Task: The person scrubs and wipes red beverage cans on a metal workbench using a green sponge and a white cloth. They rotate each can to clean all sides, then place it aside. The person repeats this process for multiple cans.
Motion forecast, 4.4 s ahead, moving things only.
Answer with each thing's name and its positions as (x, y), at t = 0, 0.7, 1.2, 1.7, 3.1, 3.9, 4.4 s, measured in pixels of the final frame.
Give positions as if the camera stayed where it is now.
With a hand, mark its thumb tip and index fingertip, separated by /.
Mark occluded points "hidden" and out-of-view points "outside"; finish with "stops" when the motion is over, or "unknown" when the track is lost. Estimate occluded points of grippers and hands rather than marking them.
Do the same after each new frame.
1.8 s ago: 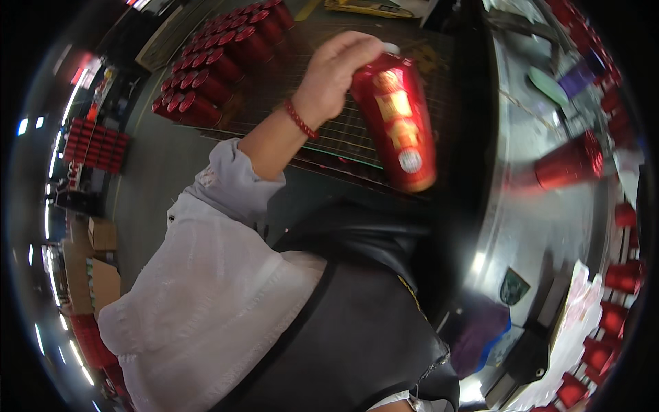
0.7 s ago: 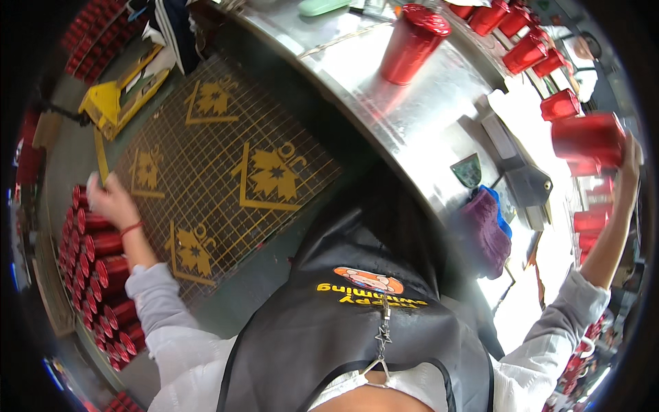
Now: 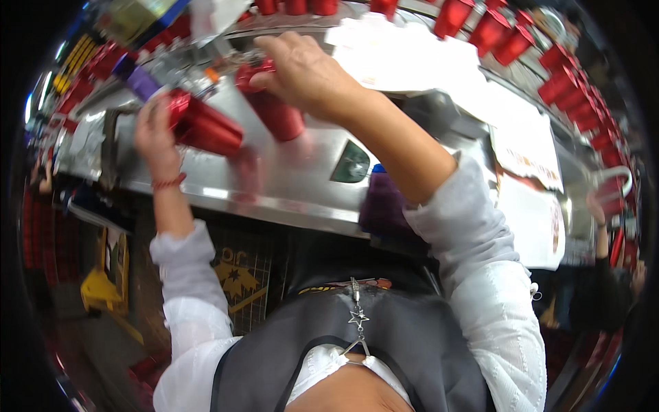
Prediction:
plain glossy red bottle: (205, 125) (420, 166) (392, 146) (435, 159) stops
thin gold decal strip: hidden hidden hidden (495, 261) (493, 260) (498, 259) (505, 275)
left hand: (160, 99)/(166, 89) (424, 87)/(434, 101) (391, 75)/(411, 84) (487, 231)/(499, 210) (472, 262)/(492, 260) (491, 259)/(486, 272) (503, 280)/(495, 283)
right hand: (261, 85)/(264, 45) (424, 237)/(452, 187) (493, 221)/(497, 203) (496, 263)/(508, 255) (496, 271)/(502, 262) (504, 265)/(510, 258) (510, 274)/(512, 271)

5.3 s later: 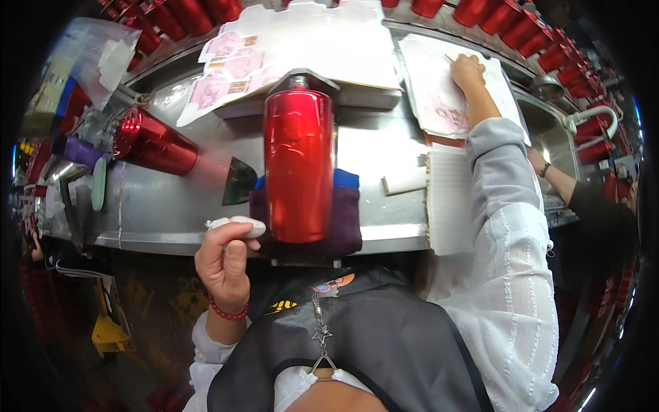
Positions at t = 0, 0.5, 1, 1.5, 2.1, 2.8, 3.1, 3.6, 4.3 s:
plain glossy red bottle: (299, 163) (306, 162) (282, 167) (295, 167) stops
thin gold decal strip: (450, 59) (423, 97) (329, 259) (316, 225) (325, 225) (324, 225) (319, 227) (326, 227) (326, 227)
left hand: (244, 246)/(250, 221) (307, 228)/(279, 167) (317, 261)/(309, 214) (289, 222)/(281, 221) (299, 221)/(277, 204) (304, 223)/(275, 196) (290, 218)/(274, 194) (304, 224)/(275, 191) (305, 224)/(273, 191)
right hand: (454, 60)/(458, 59) (430, 110)/(434, 107) (349, 254)/(340, 251) (336, 230)/(344, 225) (344, 227)/(353, 226) (341, 228)/(349, 225) (345, 232)/(353, 229) (346, 232)/(354, 231) (341, 224)/(356, 228)

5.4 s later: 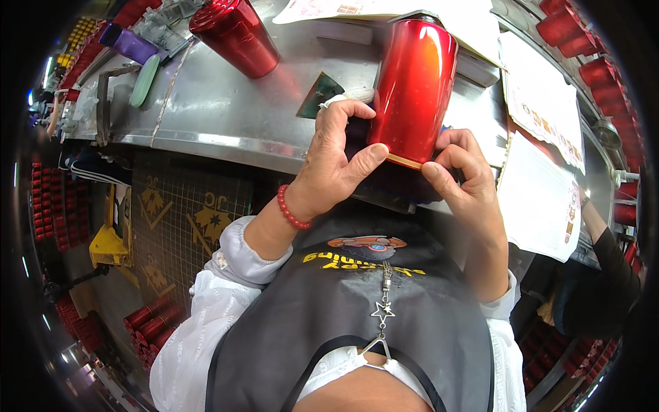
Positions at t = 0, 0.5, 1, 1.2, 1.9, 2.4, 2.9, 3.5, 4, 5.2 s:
thin gold decal strip: (405, 162) (406, 162) (405, 163) (403, 162) (421, 170) (418, 168) (426, 171) (416, 167) stops
left hand: (387, 152)/(369, 112) (387, 154)/(369, 112) (369, 175)/(377, 170) (368, 174)/(380, 171) (379, 181)/(392, 183) (370, 166)/(387, 182) (380, 171)/(401, 172) (370, 168)/(388, 180) stops
right hand: (421, 169)/(437, 175) (421, 168)/(437, 174) (419, 168)/(435, 171) (421, 169)/(435, 170) (443, 181)/(454, 184) (445, 185)/(456, 189) (452, 186)/(459, 195) (441, 179)/(446, 185) (440, 177)/(445, 185) (435, 176)/(441, 184)

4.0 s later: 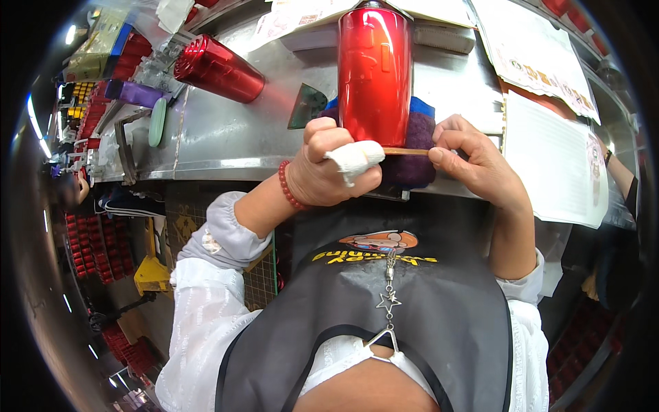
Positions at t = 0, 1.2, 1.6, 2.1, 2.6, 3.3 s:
thin gold decal strip: (404, 151) (399, 151) (403, 150) (407, 152) (382, 150) (382, 150)
left hand: (359, 165)/(373, 172) (358, 165)/(375, 172) (362, 165)/(374, 171) (370, 165)/(383, 169) (386, 148)/(388, 105) (376, 145)/(353, 79)
right hand: (431, 157)/(442, 165) (424, 157)/(436, 165) (423, 156)/(434, 163) (422, 158)/(431, 160) (429, 158)/(431, 151) (418, 179)/(389, 149)

